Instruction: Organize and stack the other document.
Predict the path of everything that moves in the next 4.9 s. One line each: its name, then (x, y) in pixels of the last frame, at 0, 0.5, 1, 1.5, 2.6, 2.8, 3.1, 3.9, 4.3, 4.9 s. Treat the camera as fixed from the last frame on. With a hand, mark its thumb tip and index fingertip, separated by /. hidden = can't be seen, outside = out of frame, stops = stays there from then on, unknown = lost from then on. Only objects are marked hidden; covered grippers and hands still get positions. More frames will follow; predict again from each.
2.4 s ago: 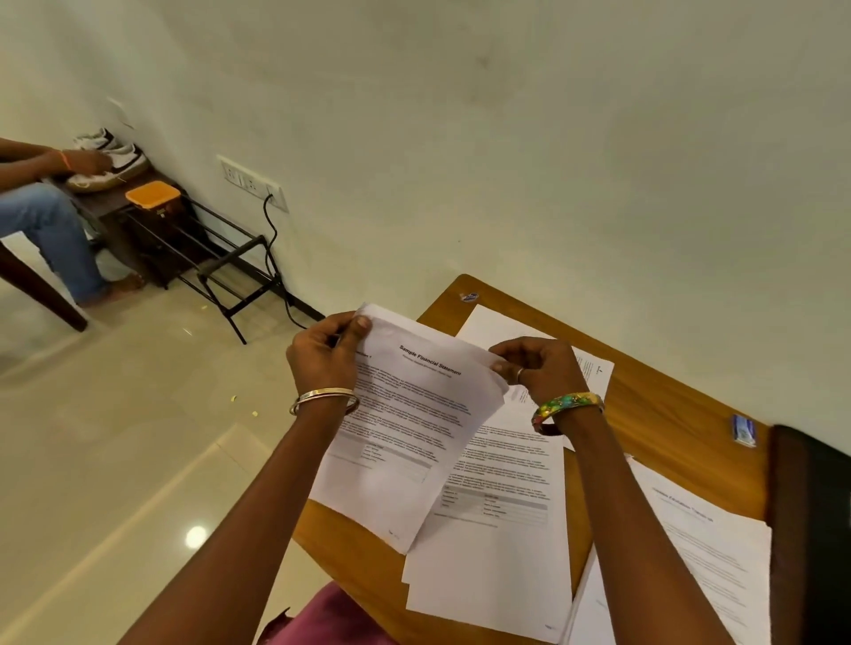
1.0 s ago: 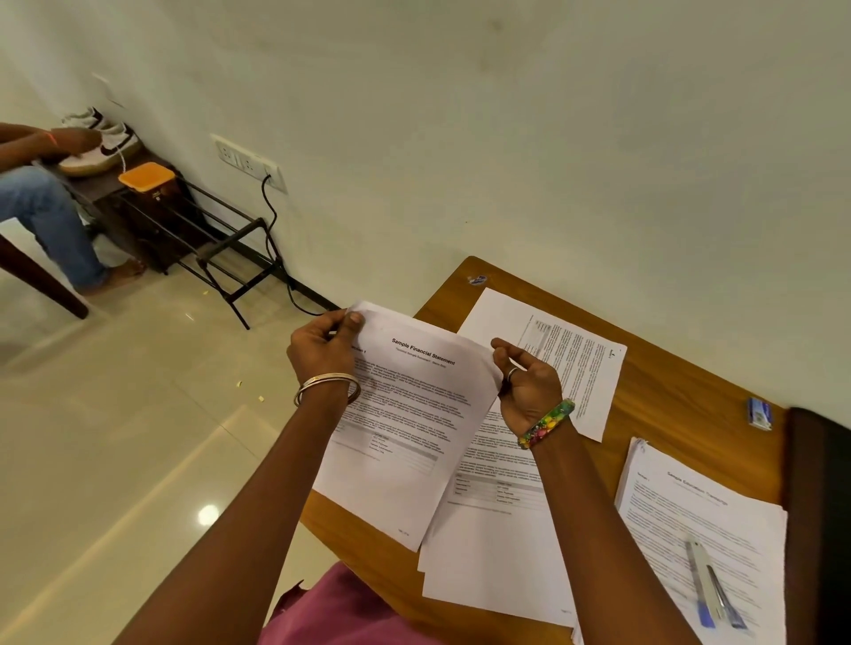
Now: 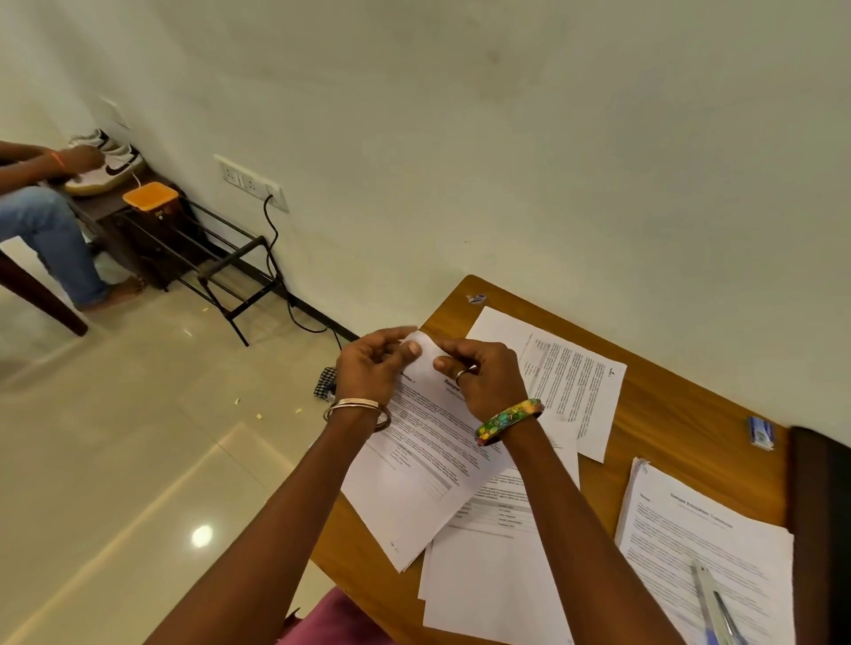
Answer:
financial statement paper stack: (419, 450) (420, 455) (412, 442) (417, 444) (354, 519) (352, 519) (358, 505) (364, 509) (373, 475) (403, 422)
printed paper sheet: (423, 585) (423, 585) (423, 585) (423, 585) (423, 585) (423, 585) (423, 585) (461, 399) (472, 350) (423, 303)
left hand: (417, 346)/(412, 326) (416, 340)/(416, 347) (369, 327)/(367, 335) (369, 331)/(366, 340) (324, 472)/(310, 467) (324, 472)/(312, 469) (327, 460)/(318, 453) (325, 458)/(320, 449) (346, 414)/(347, 400) (368, 366)/(373, 356)
right hand: (437, 355)/(439, 334) (437, 355)/(442, 345) (503, 377)/(501, 373) (504, 368)/(507, 358) (478, 458)/(494, 436) (472, 482)/(486, 444) (466, 485)/(478, 451) (475, 419)/(488, 407) (499, 316)/(497, 308) (459, 331)/(456, 310)

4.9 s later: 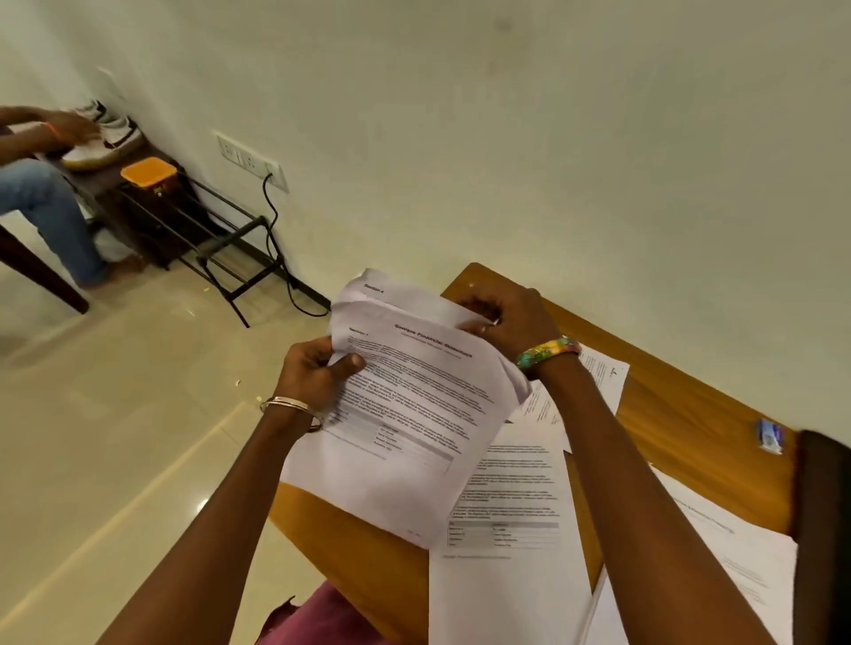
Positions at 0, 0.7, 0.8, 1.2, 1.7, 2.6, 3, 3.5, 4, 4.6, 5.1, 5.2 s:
financial statement paper stack: (396, 419) (388, 437) (387, 440) (389, 443) (388, 446) (385, 468) (394, 463) (406, 459) (401, 457) (407, 450) (395, 471) (379, 472)
printed paper sheet: (412, 303) (406, 323) (408, 328) (407, 326) (404, 331) (386, 335) (405, 343) hidden hidden hidden hidden hidden
left hand: (361, 359)/(366, 349) (351, 380)/(353, 366) (351, 382)/(354, 368) (353, 383)/(355, 368) (350, 387)/(353, 376) (378, 389)/(367, 376) (390, 412)/(395, 401) (416, 336)/(421, 327) (426, 328)/(428, 328) (401, 315)/(402, 320) (391, 406)/(389, 395) (376, 404)/(375, 395)
right hand: (457, 326)/(454, 303) (486, 369)/(489, 341) (489, 370)/(489, 348) (495, 365)/(491, 351) (510, 370)/(498, 353) (427, 345)/(430, 326) (456, 342)/(452, 337) (460, 345)/(453, 347) (449, 337)/(452, 337) (461, 360)/(461, 365) (480, 379)/(475, 370) (483, 405)/(478, 387)

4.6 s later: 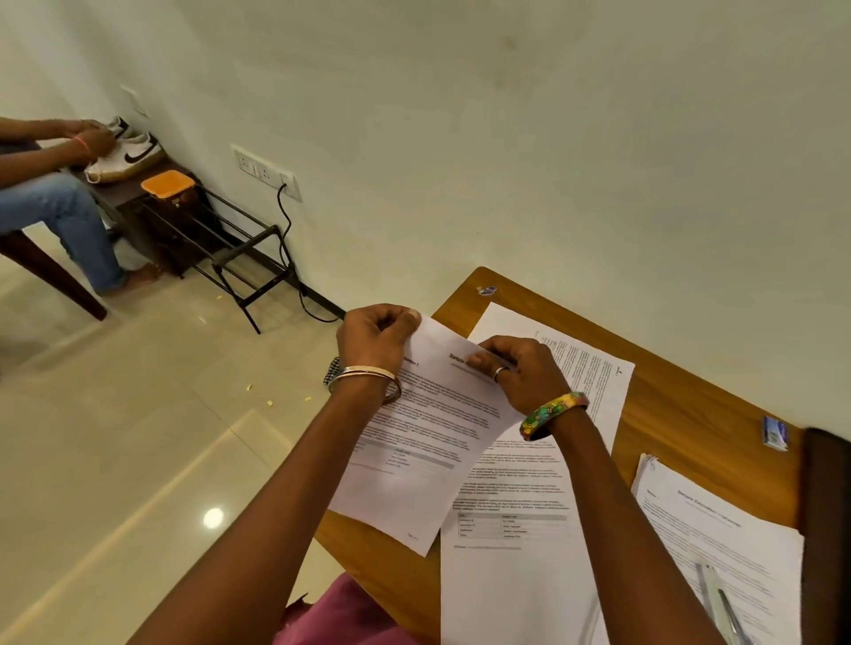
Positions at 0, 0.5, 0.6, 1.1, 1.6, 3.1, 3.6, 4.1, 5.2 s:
financial statement paper stack: (420, 436) (409, 458) (393, 460) (334, 461) (344, 462) (349, 482) (362, 470) (441, 451) (463, 424)
printed paper sheet: (519, 527) (519, 527) (519, 527) (519, 527) (519, 527) (499, 530) (524, 447) (527, 420) hidden
left hand: (415, 309)/(416, 314) (405, 396)/(403, 387) (391, 395)/(389, 387) (323, 411)/(317, 410) (316, 424)/(310, 423) (316, 447)/(311, 443) (337, 438)/(336, 435) (406, 418)/(397, 408) (411, 381)/(410, 371)
right hand: (471, 352)/(471, 358) (489, 371)/(485, 363) (492, 397)/(487, 381) (497, 413)/(495, 409) (450, 468)/(469, 441) (526, 497)/(540, 480) (582, 423)/(585, 420) (524, 420)/(518, 421) (535, 402)/(540, 388)

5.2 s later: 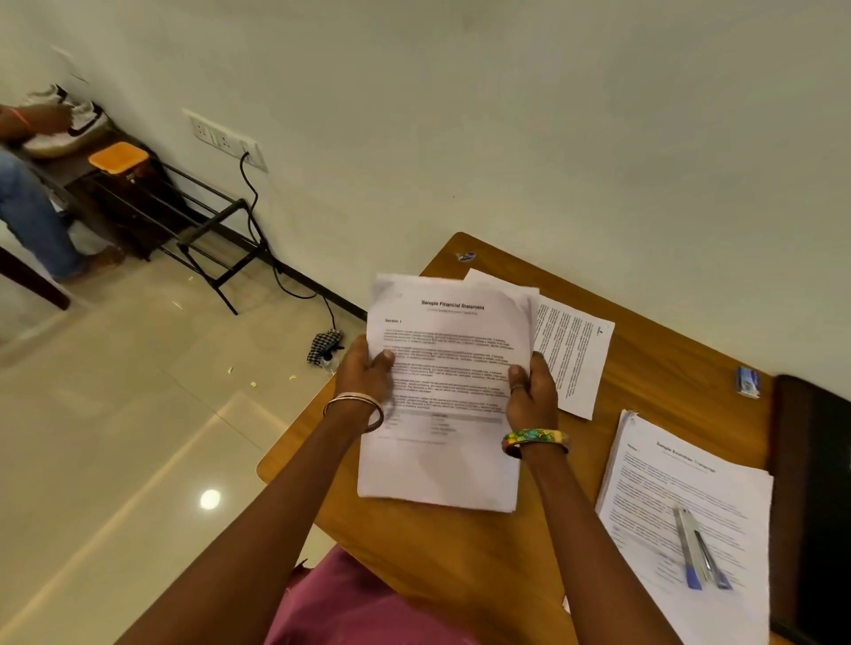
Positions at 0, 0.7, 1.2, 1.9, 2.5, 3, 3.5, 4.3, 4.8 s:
financial statement paper stack: (445, 392) (449, 382) (402, 402) (383, 395) (368, 411) (362, 403) (407, 408) (464, 423) (459, 425)
printed paper sheet: (566, 348) (566, 348) (528, 328) (494, 362) (468, 400) (471, 397) (499, 412) hidden hidden
left hand: (391, 352)/(389, 342) (402, 357)/(399, 340) (355, 390)/(356, 380) (337, 383)/(335, 373) (321, 395)/(317, 390) (318, 398)/(314, 391) (364, 391)/(362, 382) (431, 416)/(393, 390) (424, 403)/(405, 400)
right hand: (518, 365)/(522, 351) (519, 375)/(524, 356) (506, 365)/(522, 362) (459, 409)/(504, 372) (477, 463)/(478, 383) (465, 426)/(491, 373) (497, 413)/(519, 416) (513, 420)/(539, 419) (490, 417)/(516, 429)

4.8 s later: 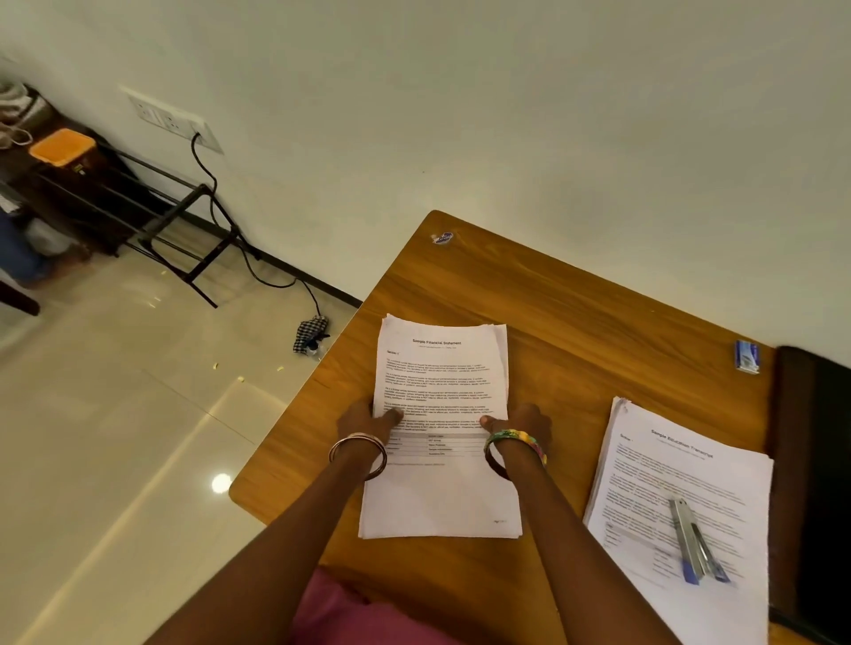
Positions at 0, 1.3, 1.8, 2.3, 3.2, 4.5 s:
financial statement paper stack: (441, 426) (460, 363) (441, 466) (433, 472) (457, 495) (470, 502)
left hand: (401, 408)/(382, 404) (377, 382)/(376, 374) (377, 410)/(379, 411) (410, 379)/(417, 375) (453, 376)/(455, 361) (417, 366)/(414, 364)
right hand: (474, 413)/(503, 423) (532, 391)/(534, 382) (502, 479)/(503, 467) (442, 337)/(444, 317) (458, 367)/(457, 359) (569, 420)/(572, 409)

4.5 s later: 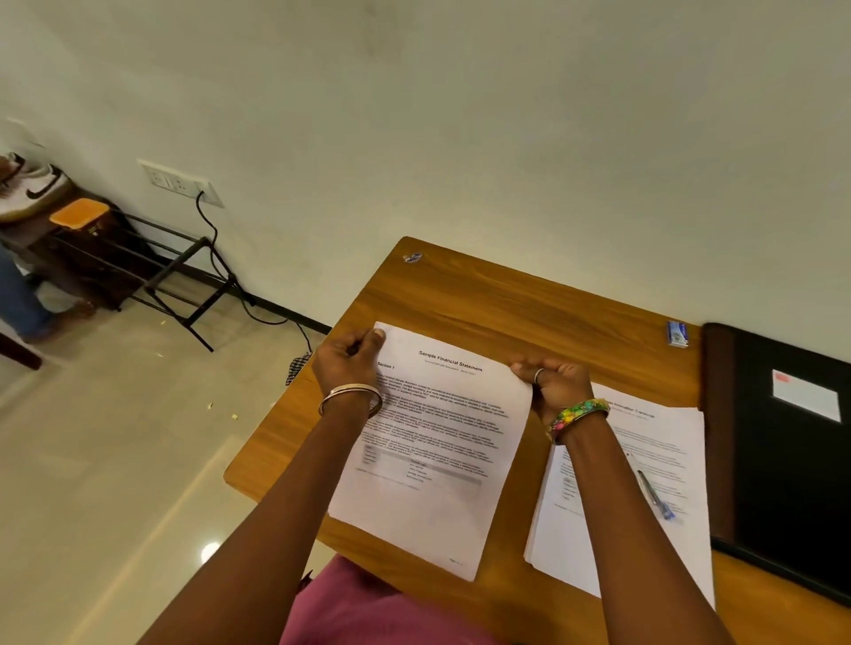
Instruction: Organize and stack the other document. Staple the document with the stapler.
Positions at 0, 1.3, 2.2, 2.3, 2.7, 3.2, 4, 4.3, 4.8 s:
financial statement paper stack: (432, 446) (471, 485) (514, 494) (511, 493) (482, 487) (455, 471) (502, 435) (552, 457) (617, 505)
silver and blue stapler: (652, 492) (634, 478) (565, 383) (557, 385) (533, 374) (517, 362) (603, 445) (662, 455) (708, 494)
left hand: (381, 330)/(380, 332) (514, 388)/(514, 392) (523, 388)/(523, 379) (520, 387)/(520, 380) (499, 386)/(499, 378) (473, 369)/(475, 360) (478, 337)/(480, 345) (500, 329)/(489, 341) (561, 487)/(540, 463)
right hand: (513, 375)/(514, 364) (611, 486)/(648, 477) (556, 399)/(573, 372) (550, 400)/(564, 375) (521, 387)/(532, 367) (499, 374)/(512, 353) (596, 421)/(585, 415) (620, 448)/(620, 438) (670, 505)/(710, 504)

